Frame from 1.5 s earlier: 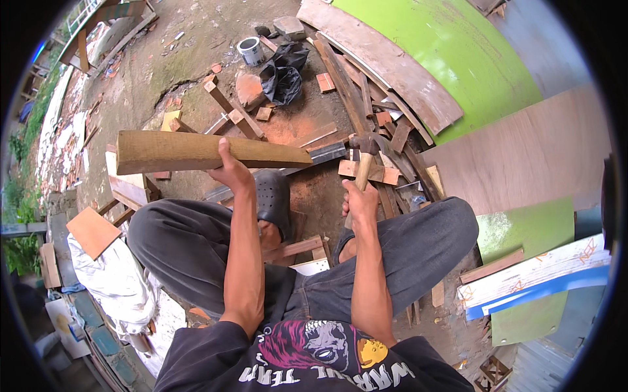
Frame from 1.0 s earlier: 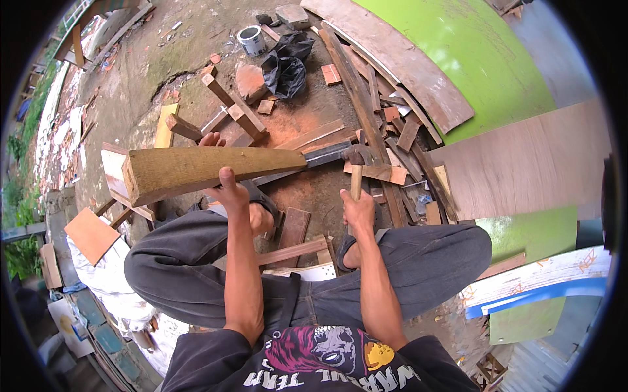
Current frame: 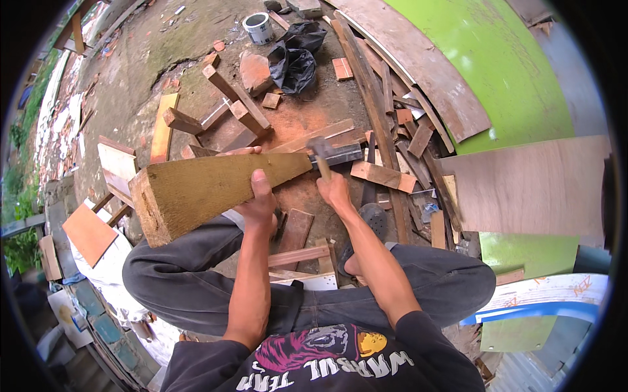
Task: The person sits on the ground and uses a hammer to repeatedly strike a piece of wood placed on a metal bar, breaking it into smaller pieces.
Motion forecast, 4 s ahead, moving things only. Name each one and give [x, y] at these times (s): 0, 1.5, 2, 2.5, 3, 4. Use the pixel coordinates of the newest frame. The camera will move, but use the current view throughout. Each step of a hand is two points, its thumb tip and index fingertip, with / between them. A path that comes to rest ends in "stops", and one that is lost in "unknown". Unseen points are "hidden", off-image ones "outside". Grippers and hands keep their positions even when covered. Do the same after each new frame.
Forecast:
wooden plank: [228, 182] [210, 193] [209, 196] [204, 199] [197, 201] [222, 229]
claw hammer with wooden handle: [324, 169] [316, 173] [325, 165] [323, 167] [328, 151] [316, 170]
left hand: [258, 169]/[227, 149] [217, 187]/[195, 168] [215, 193]/[199, 171] [199, 200]/[186, 179] [190, 202]/[177, 181] [234, 224]/[205, 204]
right hand: [320, 178]/[325, 178] [317, 178]/[321, 179] [320, 171]/[323, 172] [317, 172]/[320, 173] [320, 163]/[326, 161] [311, 180]/[316, 179]

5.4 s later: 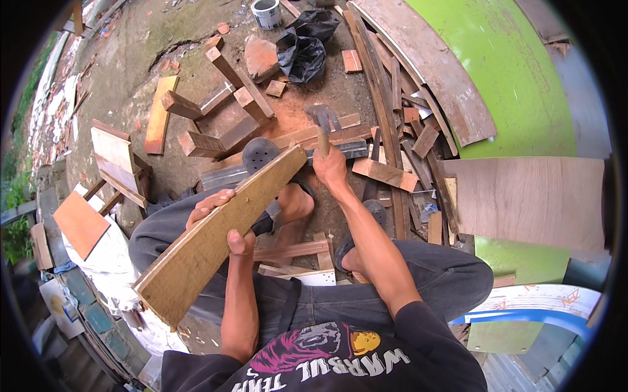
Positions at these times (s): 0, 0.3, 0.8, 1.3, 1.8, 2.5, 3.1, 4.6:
wooden plank: [228, 225] [225, 222] [224, 219] [213, 195] [250, 144] [330, 147] [344, 170] [348, 170]
claw hammer with wooden handle: [324, 143] [323, 136] [329, 136] [323, 155] [400, 137] [437, 165] [429, 173] [407, 167]
left hand: [235, 231]/[201, 207] [226, 228]/[198, 205] [221, 227]/[193, 202] [182, 207]/[181, 185] [153, 171]/[172, 145] [284, 184]/[296, 179] [310, 192]/[319, 198] [352, 176]/[324, 131]
right hand: [317, 153]/[319, 152] [318, 151]/[321, 153] [326, 152]/[330, 151] [322, 172]/[323, 173] [387, 132]/[378, 135] [418, 169]/[408, 159] [405, 181]/[402, 167] [349, 171]/[370, 165]

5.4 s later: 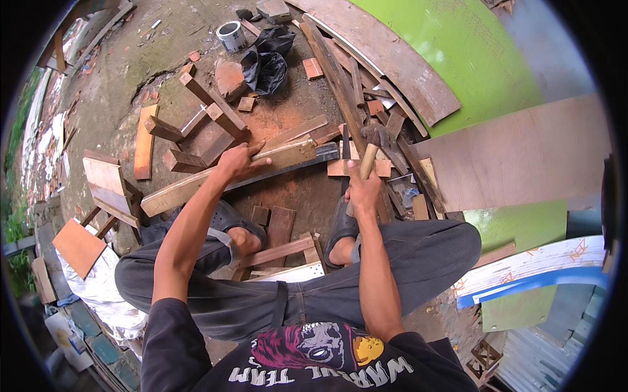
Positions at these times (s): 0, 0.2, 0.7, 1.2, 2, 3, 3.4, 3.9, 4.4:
wooden plank: [228, 173] [230, 184] [231, 182] [231, 184] [231, 185] stops
claw hammer with wooden handle: [366, 167] [349, 175] [322, 179] [325, 174] [329, 154] [334, 175] [345, 172] [320, 151] [327, 144]
left hand: [270, 162]/[262, 140] [264, 176]/[257, 161] [268, 175]/[258, 158] [267, 185]/[259, 164] [266, 186]/[258, 165] [269, 189]/[259, 167] [270, 175]/[260, 160] [265, 171]/[261, 164] [265, 174]/[265, 164]
right hand: [350, 160]/[352, 174] [335, 175]/[339, 187] [311, 183]/[317, 192] [313, 170]/[318, 174] [319, 159]/[324, 165] [327, 186]/[330, 193] [335, 181]/[337, 189] [313, 159]/[320, 161] [323, 156]/[329, 158]

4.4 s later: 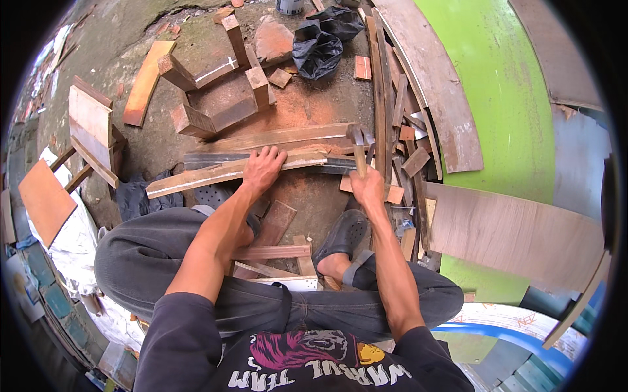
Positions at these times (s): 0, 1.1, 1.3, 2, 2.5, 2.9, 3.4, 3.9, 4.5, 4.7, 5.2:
wooden plank: [237, 170] [239, 173] [237, 169] [240, 164] [245, 155] [251, 168] [244, 173] [251, 156] [249, 163] stops
claw hammer with wooden handle: [360, 161] [357, 168] [374, 139] [381, 167] [375, 182] [365, 178] [346, 193] [353, 186] [356, 158] [354, 148] [353, 150]
dark metal bar: [275, 162] [275, 162] [275, 162] [275, 162] [275, 162] [275, 162] [275, 162] [277, 142] stops
left hand: [278, 164]/[282, 153] [282, 170]/[288, 160] [280, 170]/[286, 159] [274, 174]/[286, 161] [287, 152]/[288, 127] [296, 171]/[287, 143] [277, 172]/[288, 148] [277, 153]/[279, 127] [285, 162]/[282, 135] stops
right hand: [353, 172]/[355, 175] [354, 178]/[358, 186] [361, 156]/[367, 163] [366, 174]/[365, 183] [363, 184]/[362, 195] [353, 181]/[352, 191] [334, 191]/[332, 196] [342, 184]/[339, 191] [347, 160]/[349, 166] [345, 149]/[347, 152] [344, 154]/[344, 156]

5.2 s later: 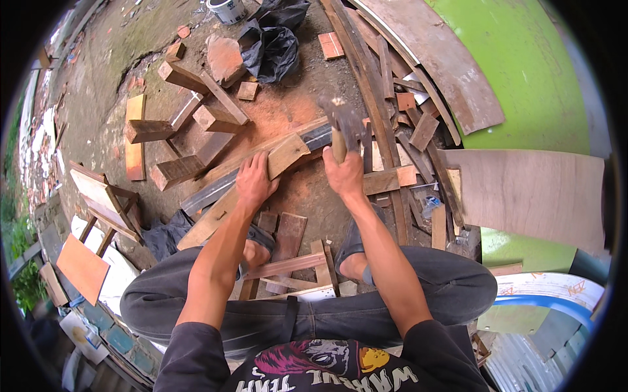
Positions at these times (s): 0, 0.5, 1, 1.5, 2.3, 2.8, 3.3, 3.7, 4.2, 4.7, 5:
claw hammer with wooden handle: [339, 144] [340, 137] [337, 147] [343, 167] [332, 167] [334, 168] [369, 118] [348, 162] [351, 163] [336, 162] [335, 163]
right hand: [328, 153]/[331, 153] [329, 148]/[334, 153] [330, 159]/[333, 157] [336, 179]/[338, 183] [326, 179]/[332, 177] [331, 166]/[333, 174] [346, 128]/[352, 139] [337, 177]/[341, 181] [338, 174]/[345, 179] [326, 167]/[334, 166] [329, 168]/[335, 162]

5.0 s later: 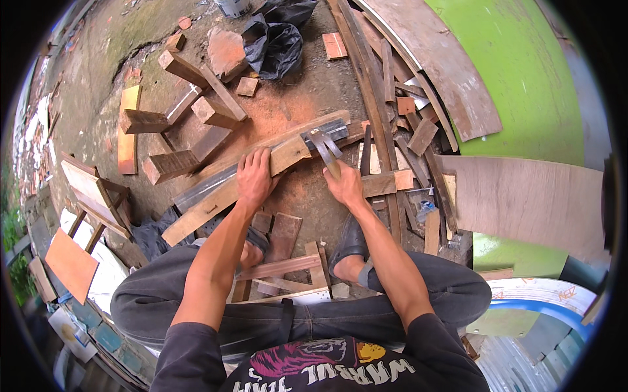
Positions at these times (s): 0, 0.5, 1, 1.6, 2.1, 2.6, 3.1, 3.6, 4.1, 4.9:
wooden plank: [234, 187] [233, 186] [236, 187] [231, 183] [234, 183] [235, 183] [230, 181] [243, 172] [244, 163] [255, 163]
claw hammer with wooden handle: [333, 165] [336, 144] [335, 161] [343, 150] [336, 143] [317, 136] [372, 162] [351, 144] [345, 134] [341, 144]
left hand: [279, 174]/[268, 149] [273, 174]/[267, 149] [273, 175]/[268, 149] [274, 166]/[257, 142] [277, 168]/[261, 144] [277, 168]/[262, 145] [277, 170]/[259, 142] [282, 170]/[270, 144] [283, 155]/[270, 131] [294, 160]/[290, 125]
right hand: [327, 170]/[332, 164] [330, 154]/[334, 152] [327, 162]/[331, 160] [336, 161]/[339, 162] [325, 151]/[329, 153] [314, 153]/[317, 162] [354, 169]/[356, 178] [338, 145]/[344, 138] [334, 142]/[339, 128] [328, 146]/[330, 137]

